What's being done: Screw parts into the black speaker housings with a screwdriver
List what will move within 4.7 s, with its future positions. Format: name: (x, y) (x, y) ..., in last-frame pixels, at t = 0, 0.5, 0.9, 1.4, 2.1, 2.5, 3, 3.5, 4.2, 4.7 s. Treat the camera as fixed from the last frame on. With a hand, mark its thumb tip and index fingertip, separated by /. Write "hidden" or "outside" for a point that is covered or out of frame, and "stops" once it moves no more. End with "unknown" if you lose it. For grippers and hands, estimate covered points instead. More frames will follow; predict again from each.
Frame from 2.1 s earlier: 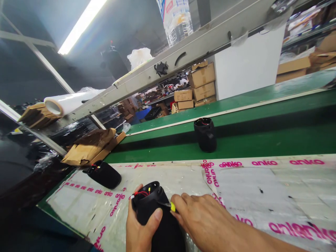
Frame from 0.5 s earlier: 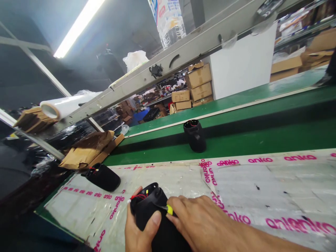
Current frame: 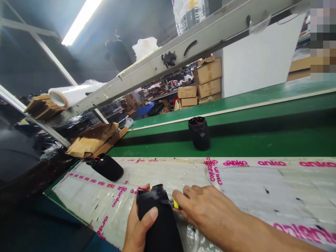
yellow and black hand tool: (175, 204) (177, 204) (179, 205) (180, 199) (180, 202) (182, 203) (180, 204) stops
black speaker housing: (160, 221) (162, 221) (164, 224) (165, 223) (165, 222) (167, 220) (165, 218) (164, 218) (164, 219) (162, 223)
left hand: (153, 202)/(147, 186) (160, 204)/(151, 185) (163, 205)/(157, 189) (166, 200)/(153, 183) (169, 203)/(156, 185) (172, 203)/(157, 185) (173, 204)/(155, 187) (169, 202)/(153, 187) (170, 202)/(154, 187) (166, 205)/(152, 189)
right hand: (179, 208)/(179, 205) (194, 203)/(182, 202) (197, 205)/(182, 202) (185, 201)/(185, 202) (196, 201)/(185, 203) (198, 203)/(187, 206) (190, 205)/(186, 206) (191, 204)/(182, 204) (191, 204)/(185, 205) (182, 207)/(184, 205)

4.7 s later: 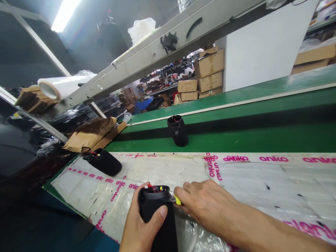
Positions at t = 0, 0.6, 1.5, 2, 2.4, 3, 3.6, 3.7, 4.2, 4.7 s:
yellow and black hand tool: (177, 200) (179, 195) (185, 180) (165, 127) (171, 136) (164, 197) (172, 198) (173, 198) (175, 198) (178, 197)
black speaker housing: (160, 220) (160, 220) (117, 166) (122, 165) (115, 168) (117, 166) stops
black speaker housing: (177, 131) (177, 131) (177, 131) (173, 135) (177, 163) (162, 203) stops
left hand: (164, 202)/(149, 185) (155, 196)/(150, 186) (124, 163)/(101, 165) (124, 168)/(109, 170) (119, 173)/(88, 182) (144, 198)/(131, 179) (156, 196)/(134, 177) (157, 196)/(135, 177) (159, 195)/(138, 175) (163, 197)/(139, 177)
right hand: (180, 203)/(182, 202) (176, 201)/(181, 200) (178, 183)/(177, 180) (163, 131)/(165, 129) (162, 145)/(170, 147) (165, 202)/(160, 195) (185, 203)/(176, 203) (185, 202)/(177, 203) (189, 199)/(177, 199) (194, 204)/(181, 199)

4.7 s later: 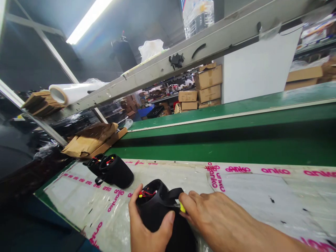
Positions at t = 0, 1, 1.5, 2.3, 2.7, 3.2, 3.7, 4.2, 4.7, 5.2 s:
yellow and black hand tool: (182, 207) (175, 209) (177, 210) (185, 200) (181, 214) (183, 214) (181, 216) (181, 215) (180, 214) (177, 211)
black speaker housing: (165, 217) (161, 220) (163, 218) (159, 221) (164, 222) (165, 219) (164, 220) (162, 228) (162, 222) (161, 221)
left hand: (167, 207)/(142, 185) (160, 202)/(137, 187) (161, 204)/(138, 188) (156, 200)/(146, 185) (168, 221)/(154, 194) (170, 213)/(161, 202) (169, 213)/(162, 202) (169, 226)/(156, 191) (165, 228)/(151, 194) (162, 231)/(150, 195)
right hand: (198, 217)/(185, 210) (179, 215)/(178, 215) (184, 215)/(179, 214) (184, 204)/(182, 207) (190, 223)/(180, 217) (183, 223)/(188, 222) (183, 223)/(188, 224) (185, 221)/(187, 219) (182, 220)/(184, 216) (195, 233)/(182, 222)

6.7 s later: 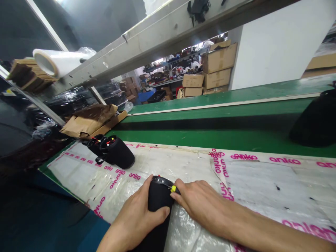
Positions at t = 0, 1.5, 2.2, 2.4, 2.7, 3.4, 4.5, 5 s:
yellow and black hand tool: (174, 189) (176, 171) (177, 177) (172, 179) (172, 180) (179, 181) stops
black speaker housing: (159, 206) (159, 203) (158, 190) (158, 188) (161, 186) (160, 195) (167, 192) (167, 192)
left hand: (164, 205)/(153, 175) (163, 203)/(150, 176) (163, 184)/(150, 166) (163, 185)/(150, 168) (165, 186)/(151, 168) (163, 198)/(149, 171) (166, 201)/(155, 172) (169, 198)/(156, 173)
right hand: (174, 195)/(179, 194) (173, 177)/(181, 185) (177, 182)/(182, 185) (173, 184)/(178, 185) (171, 184)/(176, 185) (177, 187)/(184, 185) stops

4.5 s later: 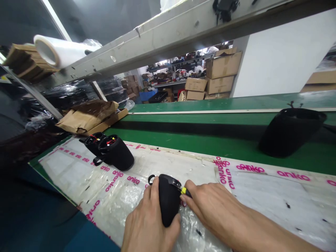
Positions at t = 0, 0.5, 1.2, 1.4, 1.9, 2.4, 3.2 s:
yellow and black hand tool: (184, 191) (183, 190) (186, 178) (188, 182) (185, 181) (183, 182) (197, 176)
black speaker housing: (169, 201) (169, 202) (157, 201) (159, 189) (162, 183) (164, 182) (161, 192)
left hand: (169, 211)/(157, 178) (171, 209)/(158, 179) (166, 208)/(149, 166) (169, 185)/(144, 159) (172, 182)/(143, 161) (175, 181)/(145, 161) (173, 195)/(134, 176)
right hand: (184, 195)/(191, 198) (183, 196)/(189, 197) (185, 186)/(192, 190) (183, 189)/(187, 190) (185, 187)/(192, 189) (189, 188)/(191, 189) (189, 184)/(191, 188)

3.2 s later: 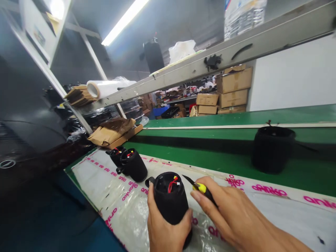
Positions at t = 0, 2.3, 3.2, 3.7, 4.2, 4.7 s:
yellow and black hand tool: (202, 189) (240, 168) (207, 217) (210, 218) (220, 227) (214, 221)
black speaker housing: (172, 204) (149, 169) stops
black speaker housing: (272, 149) (197, 201) (178, 239) (179, 241) (188, 230) (185, 223)
left hand: (183, 207)/(149, 185) (169, 208)/(166, 195) (186, 236)/(183, 197) (190, 239)/(188, 204) (201, 241)/(189, 195) (195, 238)/(187, 196)
right hand: (195, 195)/(197, 200) (221, 172)/(225, 171) (213, 223)/(211, 222) (222, 225)/(215, 225) (255, 244)/(233, 237) (239, 235)/(218, 227)

